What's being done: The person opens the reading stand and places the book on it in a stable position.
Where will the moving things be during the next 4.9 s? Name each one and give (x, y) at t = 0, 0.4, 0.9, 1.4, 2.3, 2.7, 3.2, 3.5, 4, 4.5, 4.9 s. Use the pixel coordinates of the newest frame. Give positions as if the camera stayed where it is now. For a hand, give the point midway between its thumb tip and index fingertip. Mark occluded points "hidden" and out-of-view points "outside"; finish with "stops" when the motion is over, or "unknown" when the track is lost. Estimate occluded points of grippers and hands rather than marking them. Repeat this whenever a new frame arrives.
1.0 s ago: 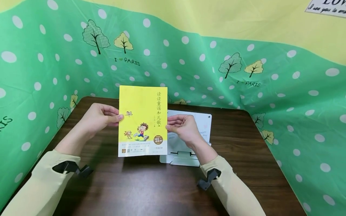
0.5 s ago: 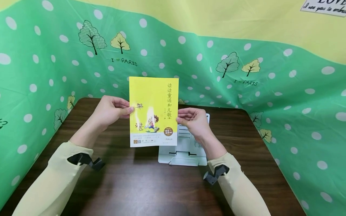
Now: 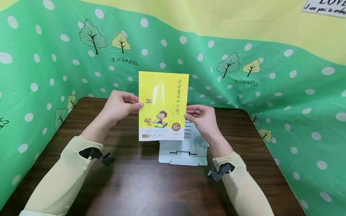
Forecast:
yellow children's book: (163, 107) (168, 105) (174, 102) (178, 102) (186, 105) (187, 106) (186, 110) (188, 112) (188, 114) (188, 116) (187, 119)
left hand: (147, 104) (153, 101) (159, 99) (163, 98) (172, 101) (173, 103) (173, 107) (174, 108) (175, 111) (175, 113) (175, 115)
right hand: (190, 111) (195, 108) (201, 106) (204, 106) (210, 110) (212, 111) (211, 114) (212, 116) (213, 119) (212, 121) (211, 122)

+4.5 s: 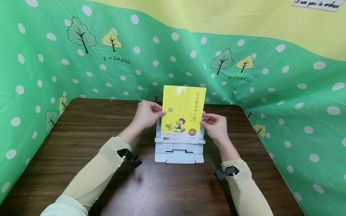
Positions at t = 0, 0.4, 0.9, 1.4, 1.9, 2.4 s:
yellow children's book: (182, 115) (181, 117) (181, 119) (181, 122) (181, 124) (181, 126)
left hand: (169, 112) (169, 113) (168, 115) (169, 117) (169, 120) (169, 122)
right hand: (206, 118) (205, 120) (205, 123) (205, 124) (205, 126) (205, 129)

